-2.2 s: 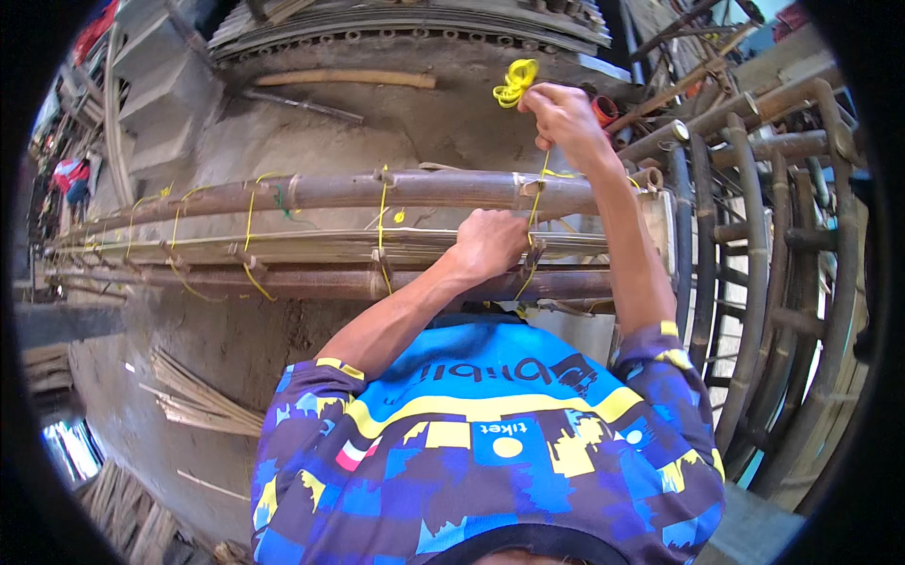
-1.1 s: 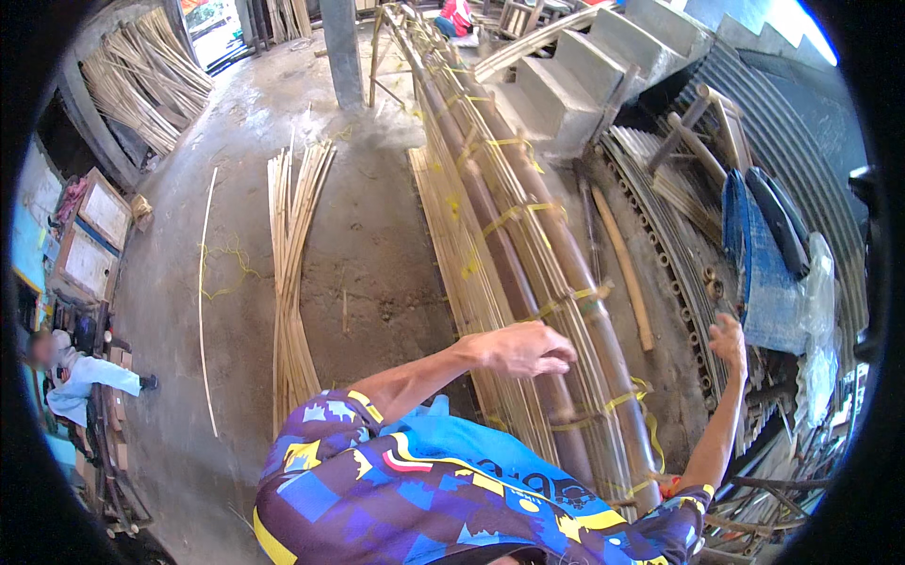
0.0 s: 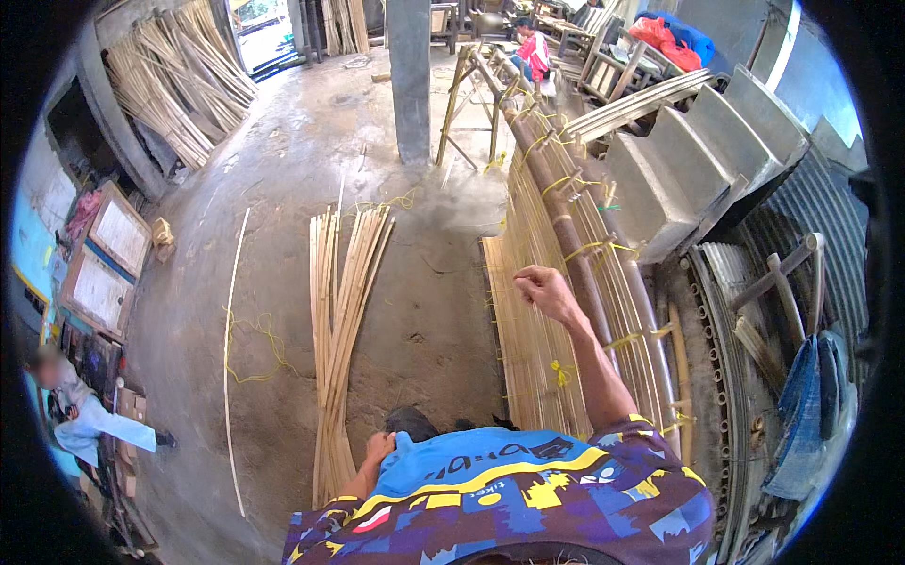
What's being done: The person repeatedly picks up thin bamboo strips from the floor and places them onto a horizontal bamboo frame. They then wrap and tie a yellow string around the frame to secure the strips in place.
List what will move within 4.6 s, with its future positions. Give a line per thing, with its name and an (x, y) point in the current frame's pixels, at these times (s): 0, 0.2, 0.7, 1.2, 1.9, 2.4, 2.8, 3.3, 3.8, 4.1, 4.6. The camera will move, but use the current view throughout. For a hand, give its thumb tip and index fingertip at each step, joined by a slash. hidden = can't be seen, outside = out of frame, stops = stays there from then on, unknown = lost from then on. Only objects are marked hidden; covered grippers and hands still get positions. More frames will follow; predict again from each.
yellow string bundle: hidden hidden hidden hidden hidden (481, 75) (505, 81) (540, 93) (462, 107) (402, 171) hidden
left hand: (396, 436)/(393, 441) (377, 432)/(375, 442) (342, 284)/(337, 291) (461, 140)/(460, 145) (532, 112)/(539, 117) (533, 118)/(535, 121) (541, 88)/(546, 95) (547, 147)/(549, 147) (539, 139)/(545, 142) (542, 110)/(553, 116) (431, 220)/(444, 235)
right hand: (518, 282)/(516, 282) (462, 262)/(460, 264) (432, 244)/(433, 245) (507, 117)/(516, 116) (519, 89)/(521, 94) (493, 75)/(490, 87) (492, 101)/(493, 110) (555, 85)/(542, 92) (488, 101)/(485, 114) (417, 168)/(406, 180) (403, 231)/(400, 245)

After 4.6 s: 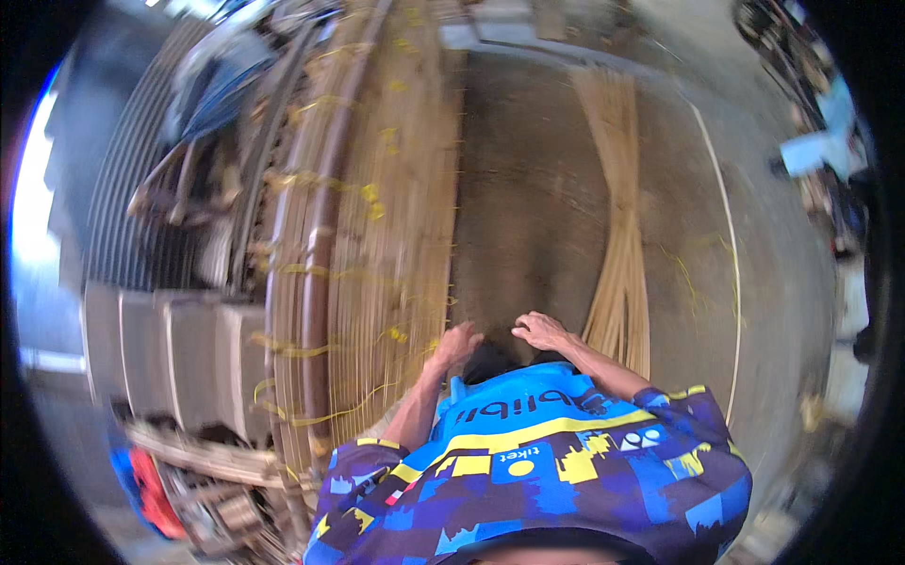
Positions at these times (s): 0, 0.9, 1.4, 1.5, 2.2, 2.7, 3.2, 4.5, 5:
long thin bamboo strip: hidden (637, 264) (654, 220) (667, 196) (418, 77) (352, 171) (316, 178) (323, 288) (324, 274)
left hand: (480, 338)/(471, 325) (526, 301)/(520, 322) (538, 291)/(533, 308) (540, 288)/(537, 299) (458, 261)/(440, 255) (324, 377)/(328, 383) (275, 394)/(269, 387) (312, 328)/(310, 330) (303, 323)/(312, 330)
right hand: (518, 337)/(525, 329) (628, 296)/(632, 298) (648, 268)/(654, 268) (662, 243)/(668, 243) outside (344, 75)/(339, 81) (321, 133)/(321, 128) (332, 337)/(336, 325) (269, 328)/(269, 313)

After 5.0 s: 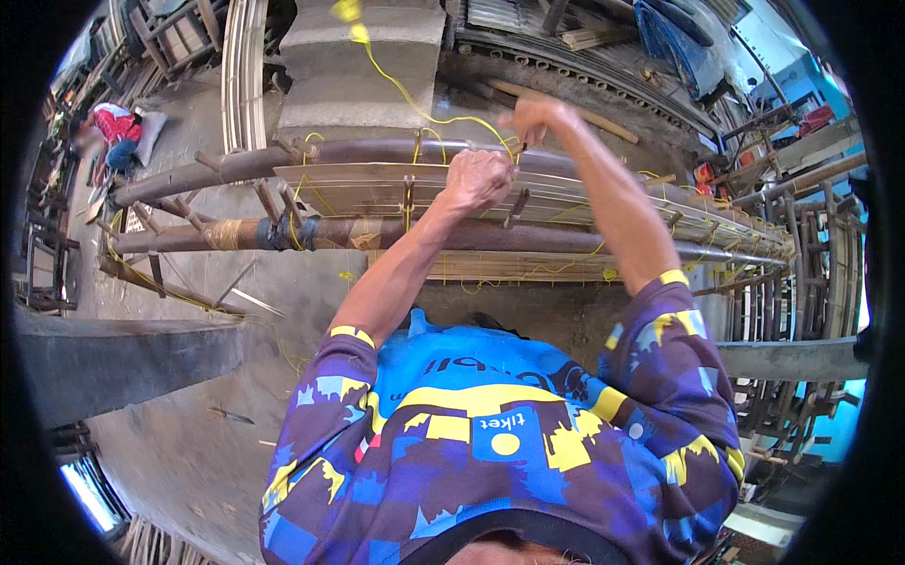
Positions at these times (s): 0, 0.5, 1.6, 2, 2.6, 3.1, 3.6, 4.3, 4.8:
long thin bamboo strip: (544, 181) (618, 199) stops
yellow string bundle: (349, 17) (566, 124) hidden hidden hidden hidden hidden hidden hidden
yellow string bundle: hidden hidden (504, 73) (548, 295) (556, 135) hidden hidden hidden hidden
yellow string bundle: hidden hidden hidden hidden hidden (404, 261) (419, 242) (399, 96) (468, 122)
left hand: (514, 172)/(497, 177) (528, 107)/(525, 118) (589, 184)/(570, 191) (595, 173)/(581, 184) (565, 62)/(570, 76) outside (430, 178)/(419, 179) (429, 158)/(414, 174) (439, 108)/(422, 116)
right hand: (496, 110)/(514, 111) (473, 274)/(473, 271) (565, 61)/(569, 63) (567, 236)/(568, 235) (545, 272)/(555, 269) (437, 248)/(448, 242) (391, 34)/(406, 67) (382, 255)/(370, 247) (381, 297)/(389, 274)

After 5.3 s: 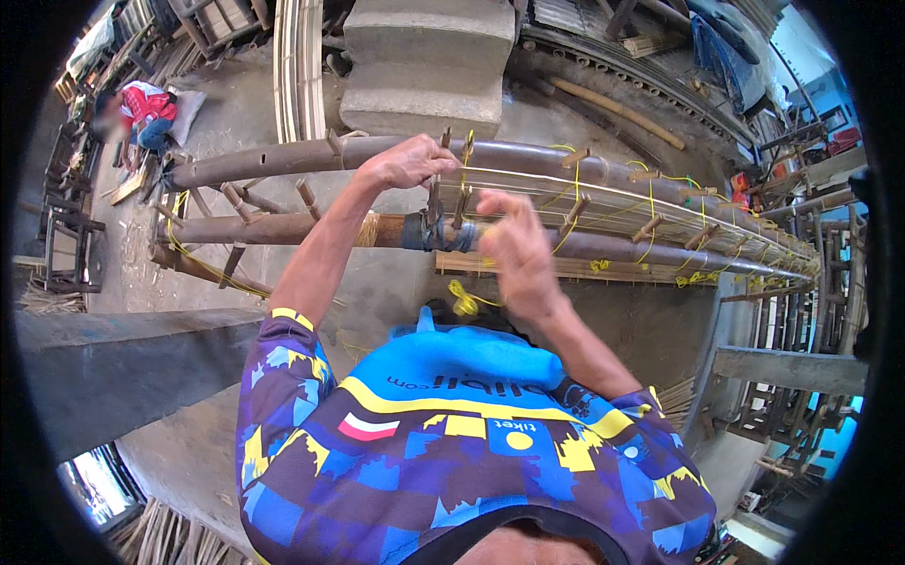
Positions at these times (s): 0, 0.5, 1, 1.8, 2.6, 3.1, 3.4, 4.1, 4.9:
yellow string bundle: (462, 298) outside (425, 22) (526, 75) hidden hidden hidden hidden hidden
yellow string bundle: hidden hidden hidden hidden hidden (699, 280) (728, 187) (743, 177) hidden
left hand: (451, 169)/(450, 168) (463, 155)/(460, 161) (455, 159)/(454, 164) (483, 89)/(477, 111) (634, 112)/(633, 102) (709, 221)/(706, 215) (711, 222)/(701, 218) (719, 170)/(712, 174) (738, 236)/(731, 234)
right hand: (486, 231)/(487, 236) outside (513, 65)/(511, 83) (430, 298)/(431, 303) (562, 369)/(565, 365) (714, 244)/(711, 252) (733, 175)/(726, 173) (691, 274)/(693, 271) (772, 183)/(765, 187)

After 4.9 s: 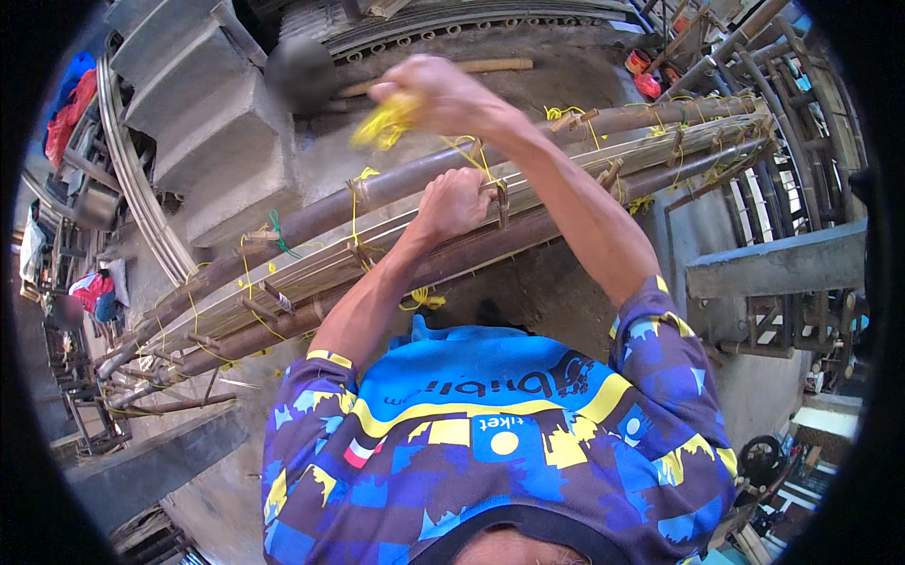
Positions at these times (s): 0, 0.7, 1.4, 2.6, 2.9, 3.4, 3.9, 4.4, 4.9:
yellow string bundle: (386, 121) (444, 98) (479, 87) hidden hidden hidden hidden hidden hidden
yellow string bundle: hidden hidden (591, 226) (591, 123) hidden hidden hidden hidden hidden
yellow string bundle: hidden hidden hidden hidden hidden (714, 151) (703, 54) (591, 105) (600, 40)
left hand: (485, 190)/(478, 191) (470, 177)/(456, 192) (467, 106)/(468, 115) (578, 141)/(563, 156) (536, 102)/(527, 107) (652, 153)/(641, 152) (653, 137)/(641, 144) (638, 132)/(625, 142) (616, 87)/(613, 92)
right hand: (396, 88)/(408, 102) (448, 127)/(463, 138) (484, 282)/(483, 273) (597, 132)/(596, 144) (588, 236)/(587, 234) (701, 102)/(695, 109) (688, 49)/(679, 47) (620, 77)/(629, 91) (658, 203)/(658, 198)

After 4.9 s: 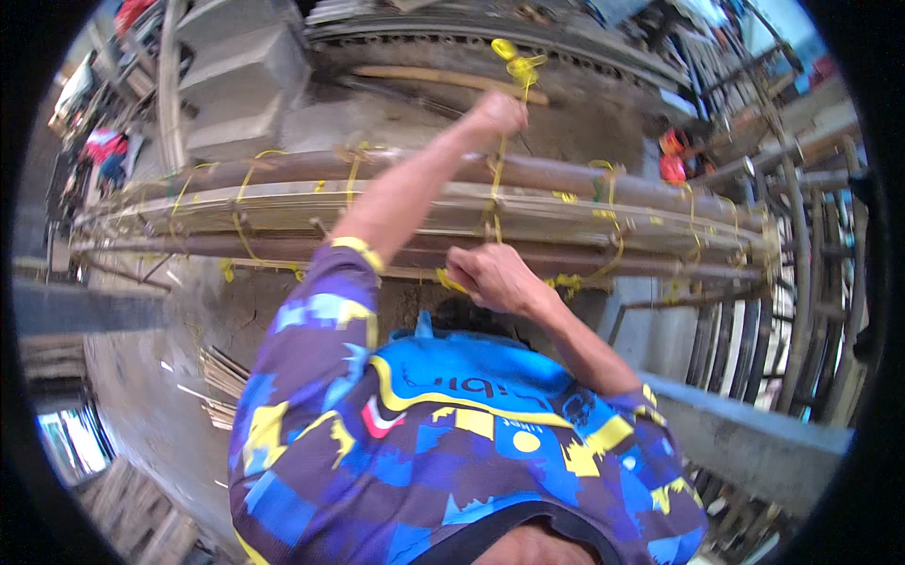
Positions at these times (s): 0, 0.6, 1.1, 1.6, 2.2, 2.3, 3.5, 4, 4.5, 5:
yellow string bundle: (518, 64) (525, 125) hidden hidden hidden hidden hidden hidden hidden hidden
yellow string bundle: (450, 280) (435, 267) (342, 256) (255, 255) (255, 255) (255, 255) hidden hidden hidden hidden
yellow string bundle: hidden hidden hidden hidden hidden hidden (601, 275) (462, 184) (500, 93) (547, 123)
yellow string bundle: hidden hidden hidden hidden hidden hidden hidden hidden (494, 306) (546, 214)
left hand: (521, 126)/(520, 133) (523, 104)/(518, 106) (299, 83)/(306, 66) (207, 191)/(204, 188) (210, 194)/(213, 189) (208, 195)/(212, 190) (556, 196)/(547, 191) (551, 186)/(527, 194) (558, 117)/(552, 133) (526, 139)/(517, 140)
right hand: (460, 277)/(467, 271) (432, 266)/(445, 264) (343, 284)/(333, 263) (185, 252)/(193, 258) (166, 266)/(177, 266) (169, 274)/(181, 273) (615, 194)/(602, 216) (540, 137)/(542, 148) (518, 275)/(522, 269) (529, 260)/(531, 254)

